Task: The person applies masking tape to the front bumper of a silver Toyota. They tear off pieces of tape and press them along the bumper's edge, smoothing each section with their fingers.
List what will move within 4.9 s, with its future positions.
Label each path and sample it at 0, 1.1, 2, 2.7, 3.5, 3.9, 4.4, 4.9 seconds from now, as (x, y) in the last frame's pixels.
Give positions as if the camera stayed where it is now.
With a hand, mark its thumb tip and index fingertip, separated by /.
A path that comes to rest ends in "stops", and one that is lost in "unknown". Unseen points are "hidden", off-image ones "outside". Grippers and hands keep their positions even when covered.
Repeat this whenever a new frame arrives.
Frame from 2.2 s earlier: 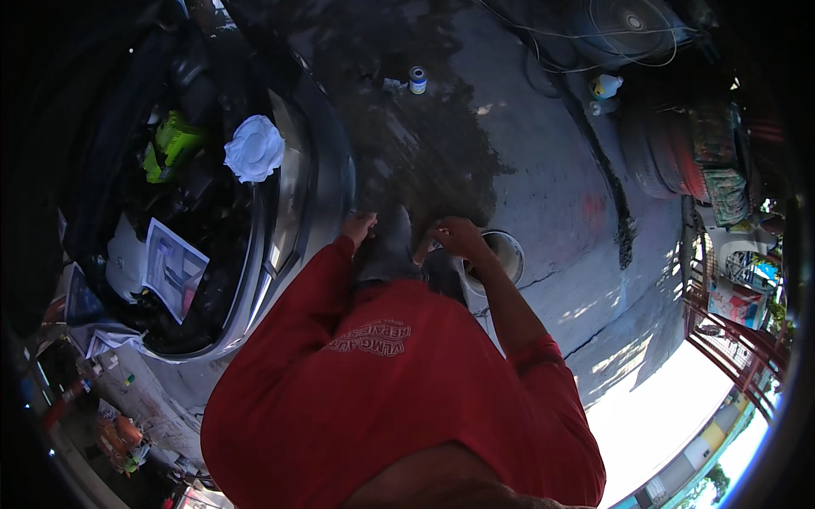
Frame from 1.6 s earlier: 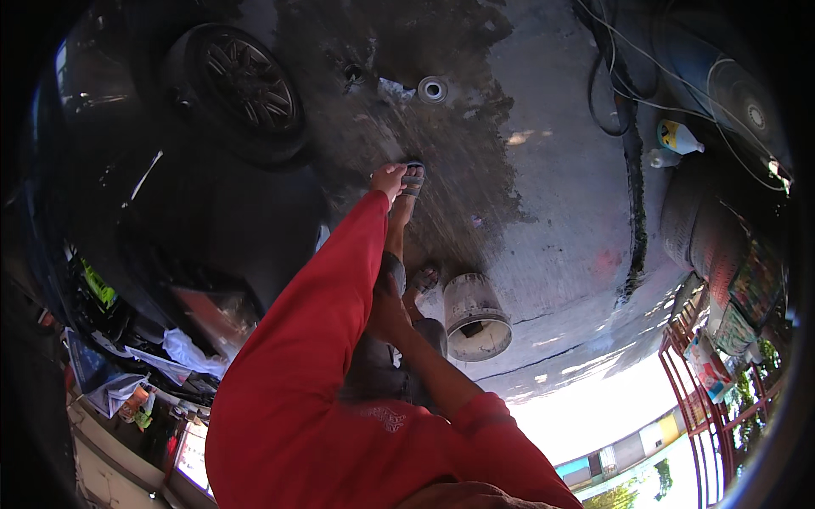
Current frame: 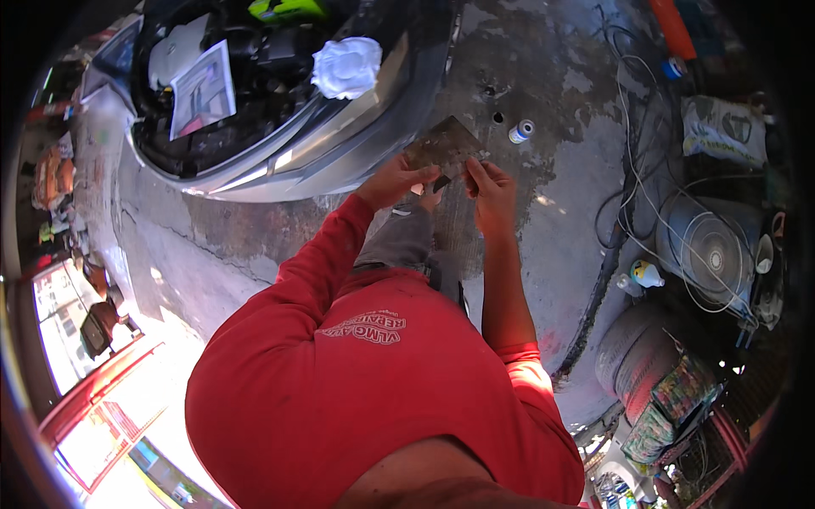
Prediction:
flat metal putty scraper: (443, 150) (256, 316) (157, 280) (141, 156) (148, 140) (150, 153) (156, 169) (140, 194)
roll of masking tape: hidden hidden hidden (186, 230) (175, 237) (175, 236) (173, 230) (198, 218)
left hand: (434, 164)/(439, 167) (229, 357)/(242, 344) (150, 295)/(155, 288) (130, 170)/(136, 169) (138, 151)/(144, 152) (141, 163)/(147, 164) (150, 177)/(156, 180) (143, 203)/(148, 201)
right hand: (474, 159)/(467, 166) (229, 324)/(238, 331) (169, 269)/(176, 260) (182, 226)/(189, 219) (172, 235)/(179, 227) (171, 233)/(179, 225) (169, 227)/(176, 219) (196, 220)/(203, 212)

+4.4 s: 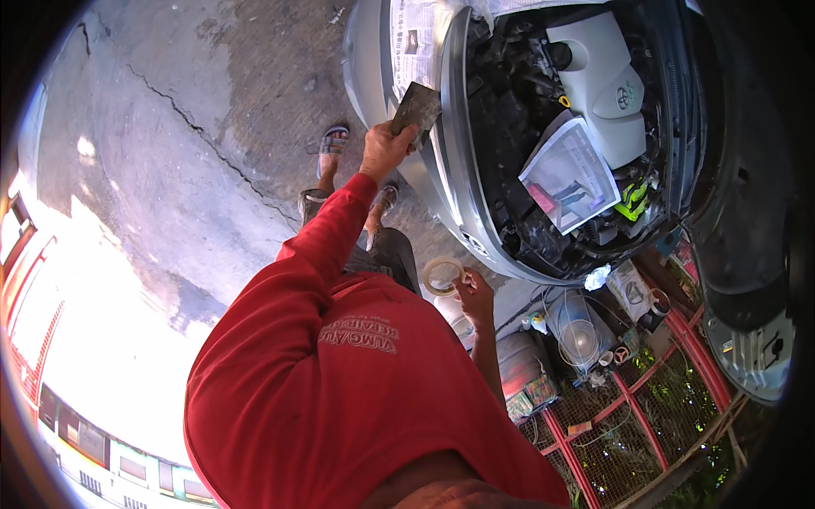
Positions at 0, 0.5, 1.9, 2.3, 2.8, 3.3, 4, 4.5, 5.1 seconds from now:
flat metal putty scraper: (416, 111) (394, 157) (537, 236) (541, 234) (545, 239) (545, 239) (545, 239) (545, 239) hidden
roll of masking tape: (443, 276) (458, 263) (427, 315) (422, 341) (458, 302) (399, 304) (323, 303) (304, 261) (298, 237)
left hand: (413, 127)/(411, 136) (373, 168)/(374, 163) (528, 226)/(524, 220) (540, 229)/(536, 221) (469, 297)/(465, 283) (396, 314)/(398, 304) (323, 328)/(322, 311) (305, 283)/(297, 266) (292, 234)/(302, 224)
right hand: (455, 281)/(459, 269) (465, 273)/(470, 264) (430, 320)/(433, 317) (423, 349)/(425, 346) (464, 311)/(467, 302) (424, 303)/(425, 284) (352, 290)/(344, 288) (331, 255)/(329, 253) (309, 251)/(315, 250)

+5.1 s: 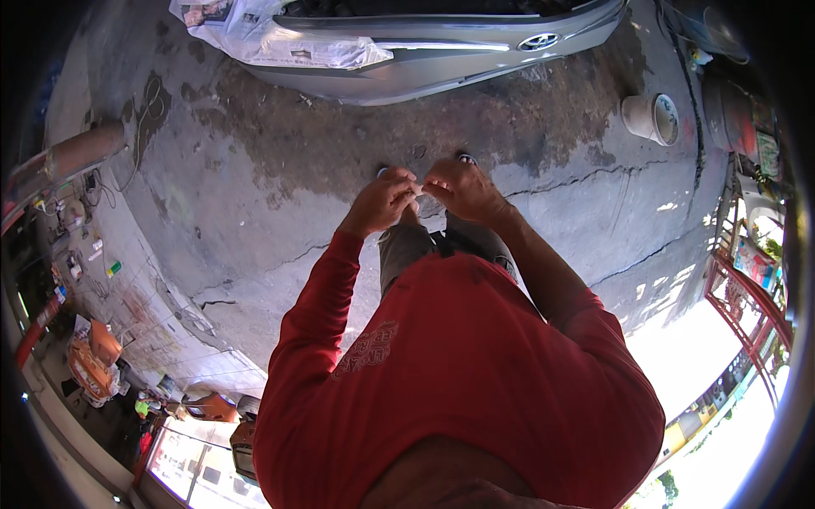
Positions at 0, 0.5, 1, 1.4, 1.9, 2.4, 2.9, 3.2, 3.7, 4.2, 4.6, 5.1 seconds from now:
roll of masking tape: (416, 190) (387, 128) (376, 106) (390, 110) (400, 103) (400, 135) (407, 105) hidden hidden hidden hidden hidden
short torn strip of masking tape: hidden (393, 104) (364, 87) (379, 84) (399, 80) (421, 97) (411, 86) (401, 67) (392, 64) (386, 55) hidden hidden
left hand: (413, 194)/(414, 182) (388, 110)/(383, 112) (363, 91)/(364, 92) (379, 88)/(379, 93) (394, 84)/(392, 85) (391, 109)/(385, 103) (403, 91)/(400, 90) (395, 73)/(392, 71) (381, 70)/(381, 65) (375, 69)/(372, 69) (376, 64)/(371, 65) (366, 69)/(357, 75)
right hand: (428, 187)/(432, 182) (428, 98)/(427, 88) (399, 86)/(396, 54) (394, 81)/(393, 51) (406, 79)/(403, 71) (427, 90)/(425, 88) (425, 87)/(417, 80) (416, 71)/(415, 58) (408, 62)/(411, 62) (404, 51)/(404, 51) (398, 48)/(395, 45) (405, 58)/(408, 55)

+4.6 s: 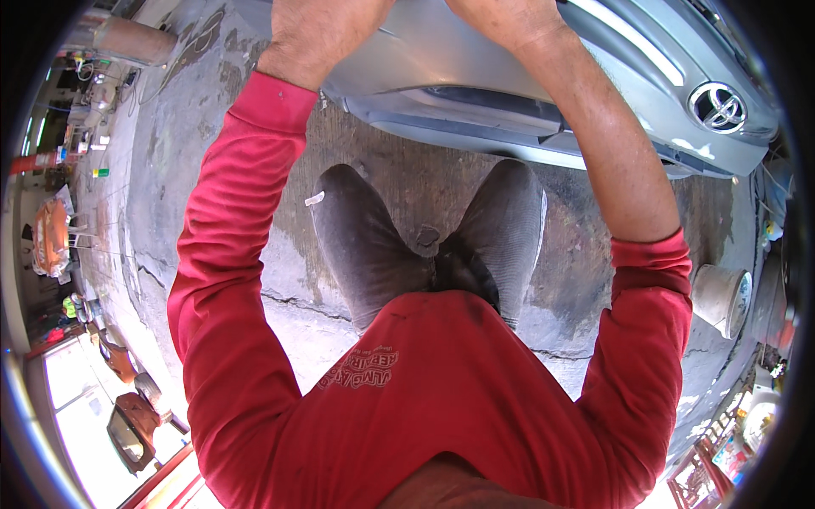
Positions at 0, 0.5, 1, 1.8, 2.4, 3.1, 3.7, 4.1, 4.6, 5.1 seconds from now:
roll of masking tape: hidden hidden (350, 186) (377, 189) (391, 167) (384, 128) (370, 96) (374, 109) hidden hidden
left hand: outside outside (359, 149)/(340, 163) (365, 173)/(375, 161) (397, 174)/(398, 139) (413, 123)/(405, 90) (387, 71)/(388, 51) (383, 80)/(384, 71) (361, 119)/(358, 115) (376, 158)/(374, 152)
right hand: outside outside outside (410, 9)/outside (411, 155)/(415, 152) (431, 78)/(426, 84) (427, 61)/(430, 56) (433, 61)/(438, 55) (462, 55)/(470, 6) (419, 31)/outside

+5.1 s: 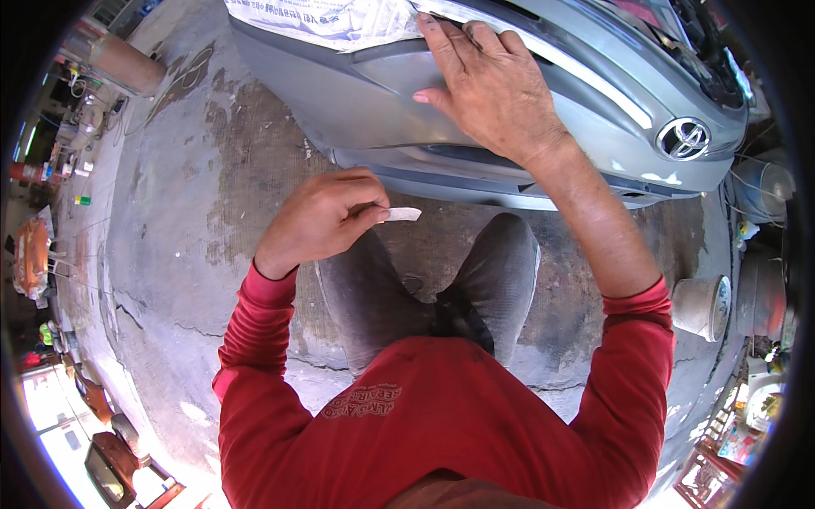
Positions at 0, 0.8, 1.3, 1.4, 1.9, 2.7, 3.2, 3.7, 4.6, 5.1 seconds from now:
left hand: (380, 213)/(379, 207) (370, 229)/(364, 225) (394, 218)/(393, 212) (403, 220)/(401, 216) (438, 163)/(433, 152) (389, 35)/(420, 29) (428, 31)/(432, 22) (427, 29)/(427, 21) (449, 32)/(429, 28) (440, 30)/(430, 25)
right hand: (424, 93)/(433, 24) (457, 79)/(461, 26) (442, 84)/(448, 26) (437, 81)/(451, 30) (459, 176)/(479, 161) (509, 48)/(520, 59) (502, 42)/(516, 55) (504, 42)/(519, 56) (523, 59)/(542, 65) (491, 21)/outside

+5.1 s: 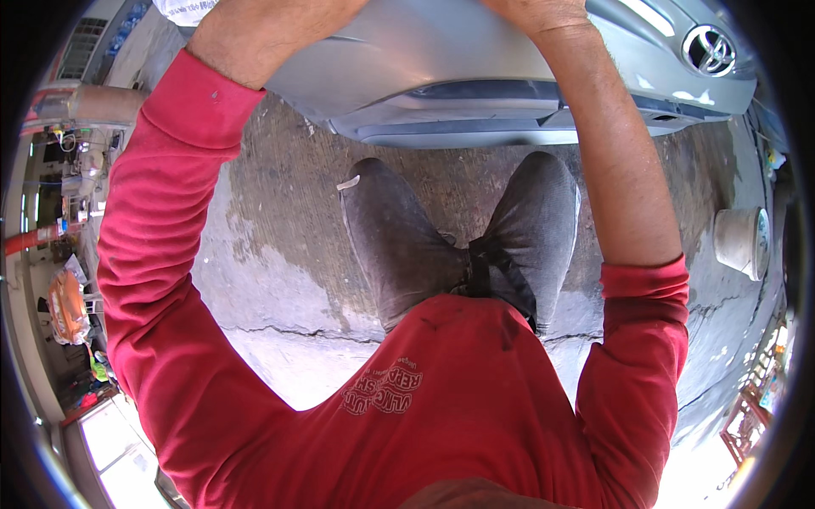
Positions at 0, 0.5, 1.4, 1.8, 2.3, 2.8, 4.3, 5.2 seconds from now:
roll of masking tape: hidden outside (389, 7) (399, 9) (369, 7) (404, 11) hidden hidden
left hand: outside (386, 53)/(445, 21) (404, 51)/(423, 18) (423, 61)/(442, 29) (381, 34)/(397, 3) (416, 48)/(435, 20) (347, 7)/outside (313, 19)/outside

